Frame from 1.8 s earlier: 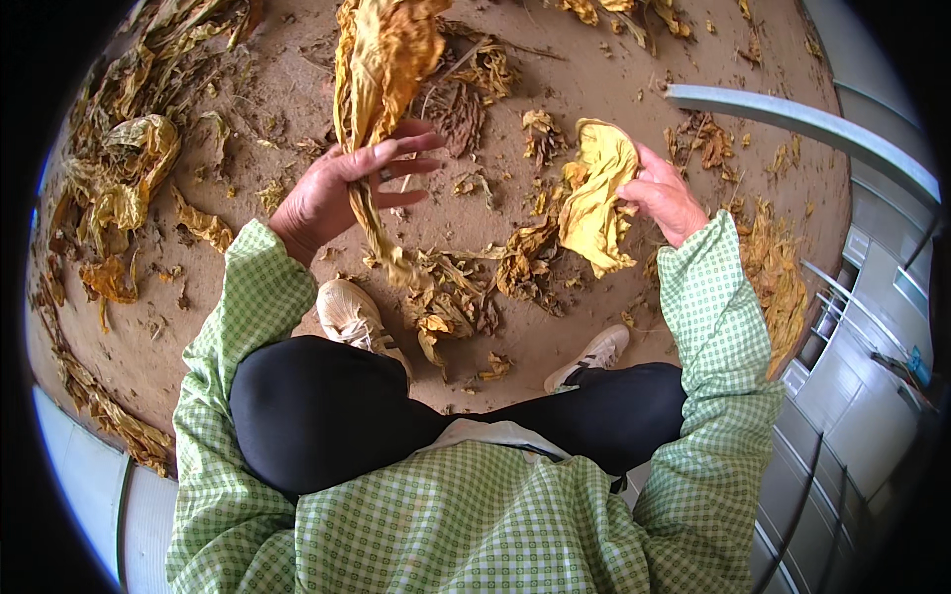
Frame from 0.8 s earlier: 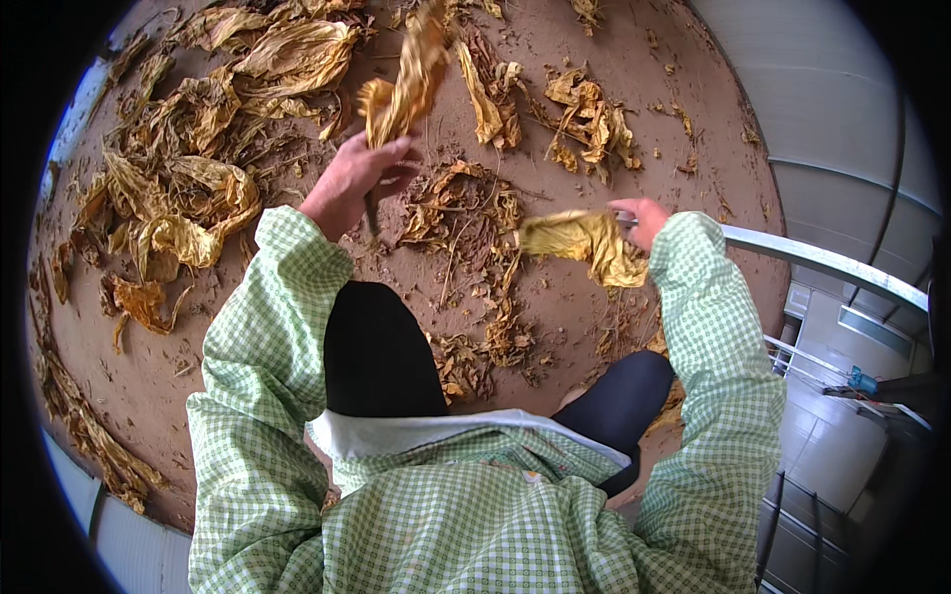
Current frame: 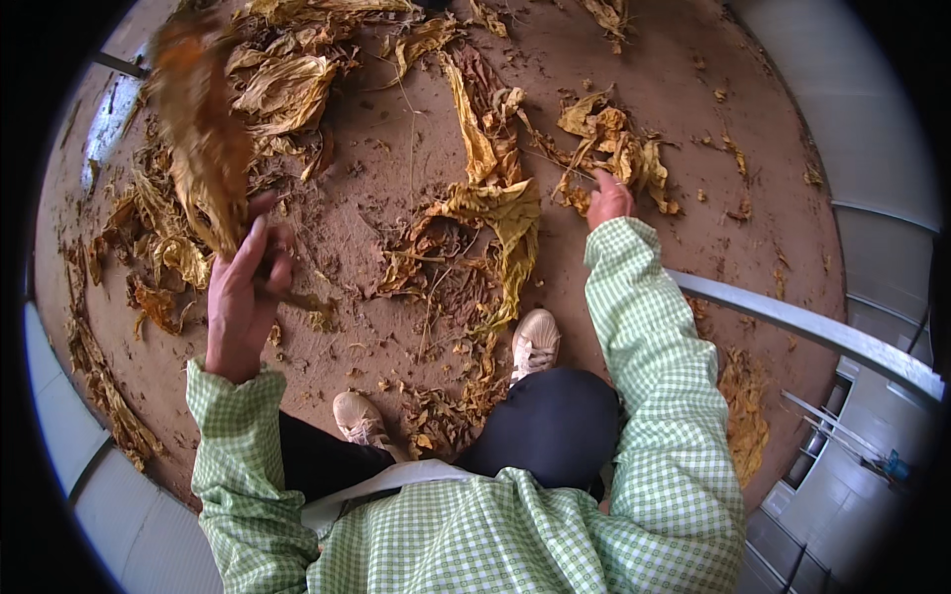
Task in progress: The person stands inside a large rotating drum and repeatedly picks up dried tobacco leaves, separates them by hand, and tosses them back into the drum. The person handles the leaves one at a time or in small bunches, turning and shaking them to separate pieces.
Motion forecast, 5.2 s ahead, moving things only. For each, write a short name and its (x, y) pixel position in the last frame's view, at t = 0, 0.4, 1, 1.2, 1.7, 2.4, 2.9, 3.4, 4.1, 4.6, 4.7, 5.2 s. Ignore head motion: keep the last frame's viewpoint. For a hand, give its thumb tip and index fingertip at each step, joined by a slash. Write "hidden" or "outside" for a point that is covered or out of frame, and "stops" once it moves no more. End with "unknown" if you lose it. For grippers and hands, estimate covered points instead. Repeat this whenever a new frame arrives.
bunch of dried tobacco leaves: (205, 141) (283, 172) (474, 161) (461, 152) (500, 147) (501, 138) (545, 157) (389, 169) (472, 148) stops
orange tobacco leaf: (587, 122) (599, 122) (535, 148) (503, 135) (557, 118) hidden hidden hidden hidden hidden hidden hidden
crumpled golden tobacco leaf: (618, 153) (618, 153) (618, 153) (618, 153) (627, 194) (507, 134) hidden hidden hidden hidden hidden hidden
pale yellow folded tobacco leaf: (652, 172) (652, 172) (652, 172) (652, 172) (652, 172) (655, 164) (584, 227) (360, 159) (516, 115) (529, 113) (511, 122) (515, 127)
wrinkled orange-brown tobacco leaf: hidden hidden hidden hidden (666, 147) (666, 147) (666, 147) (617, 155) (600, 198) (624, 177) (615, 188) (612, 170)
left hand: (260, 222)/(276, 202) (313, 250)/(320, 234) (501, 228)/(506, 231) (468, 229)/(475, 227) (535, 218)/(527, 196) (508, 203)/(512, 229) (570, 232)/(552, 220) (412, 219)/(427, 221) (483, 184)/(495, 185) (503, 178)/(512, 177) (491, 180)/(498, 177) (485, 182)/(489, 175)
right hand: (586, 198)/(591, 183) (553, 211)/(551, 199) (512, 259)/(506, 254) (587, 177)/(594, 167) (637, 229)/(624, 220) (655, 183)/(675, 171) (617, 223)/(606, 201) (609, 187)/(612, 179) (613, 184)/(607, 183) (661, 187)/(652, 182) (657, 198)/(653, 199) (626, 191)/(639, 173)

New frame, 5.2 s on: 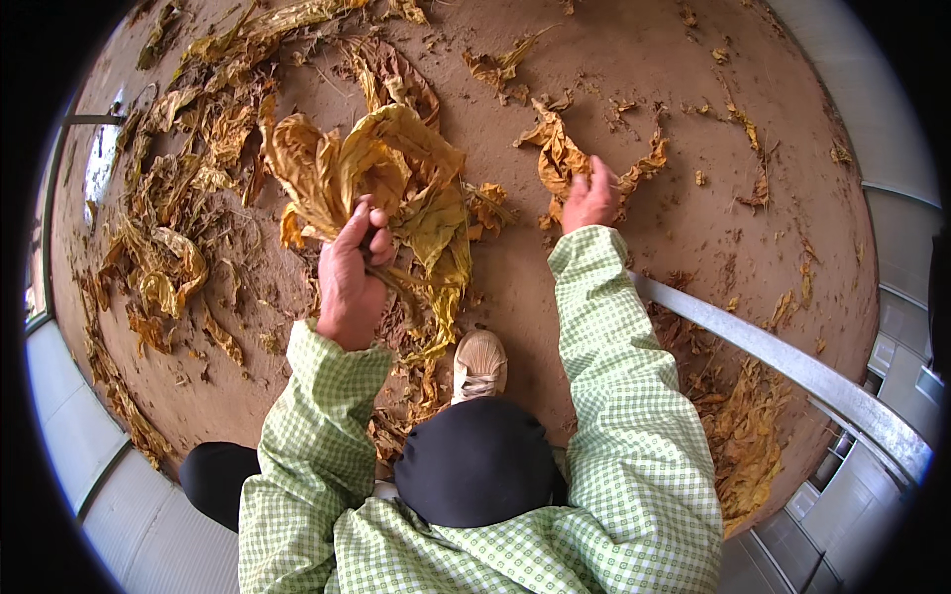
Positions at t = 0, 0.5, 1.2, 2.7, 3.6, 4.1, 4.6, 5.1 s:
bunch of dried tobacco leaves: (345, 166) (327, 148) (383, 186) (177, 441) (167, 426) (168, 415) (152, 362) (155, 397)
pale yellow folded tobacco leaf: (398, 131) (385, 114) hidden hidden hidden hidden hidden hidden
wrinkled orange-brown tobacco leaf: (562, 156) (570, 120) (456, 143) hidden hidden hidden hidden hidden
orange long-stemmed tobacco leaf: (141, 322) (141, 322) (141, 322) (141, 322) (159, 374) (169, 372) hidden hidden
bright yellow tobacco leaf: hidden (162, 290) (162, 290) (162, 290) (175, 284) (189, 353) (172, 356) (147, 347)
narrow golden tobacco leaf: hidden hidden hidden (225, 205) (225, 205) (212, 273) (181, 290) (166, 315)
left hand: (355, 208)/(366, 196) (349, 185)/(369, 184) (448, 277)/(451, 263) (186, 419)/(192, 416) (177, 398)/(176, 393) (180, 390)/(176, 384) (181, 360)/(173, 352) (170, 386)/(181, 389)
right hand: (585, 180)/(600, 157) (617, 172)/(622, 169) (489, 170)/(471, 169) (189, 333)/(178, 327) (220, 283)/(200, 253) (231, 331)/(218, 330) (200, 331)/(190, 337) (176, 357)/(178, 336)

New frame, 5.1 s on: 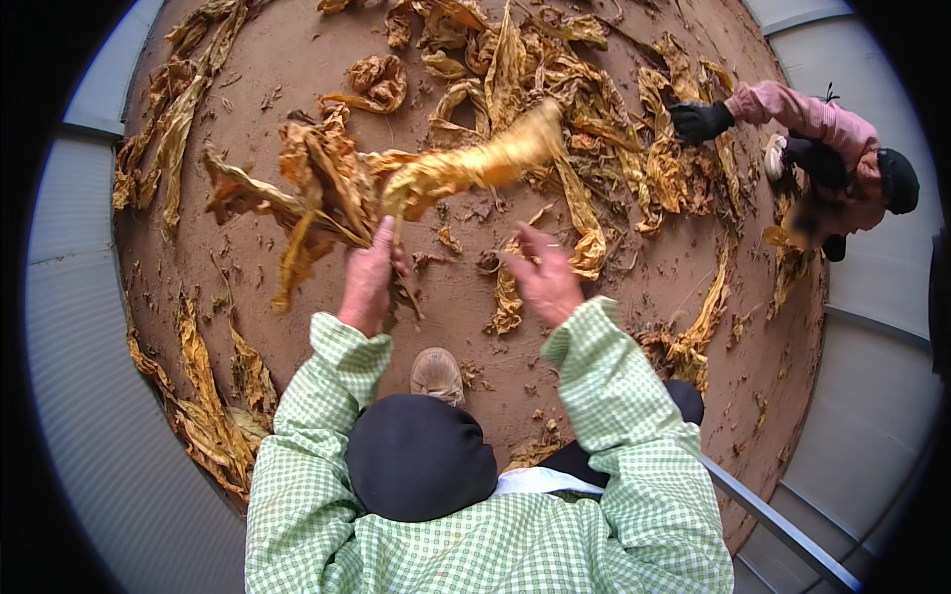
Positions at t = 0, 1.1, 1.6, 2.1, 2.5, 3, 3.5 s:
bunch of dried tobacco leaves: (330, 190) (353, 155) (411, 124) (401, 35) (282, 55) (341, 180) (343, 196)
bright yellow tobacco leaf: (461, 166) (408, 125) (489, 78) (538, 29) (450, 64) (381, 104) (381, 108)
narrow golden tobacco leaf: (584, 226) (576, 188) (539, 213) (464, 16) (386, 70) (331, 121) (334, 133)
long golden tobacco leaf: (505, 82) (505, 82) (505, 82) (505, 82) (505, 82) (517, 60) (428, 141)
left hand: (393, 223)/(398, 242) (441, 196)/(443, 179) (471, 181)/(464, 169) (464, 75)/(462, 97) (335, 61)/(336, 87) (395, 180)/(404, 188) (407, 198)/(415, 202)
right hand: (514, 248)/(519, 227) (620, 244)/(610, 220) (610, 213)/(569, 194) (533, 48)/(572, 46) (469, 7)/(459, 10) (509, 100)/(505, 94) (502, 90)/(463, 69)

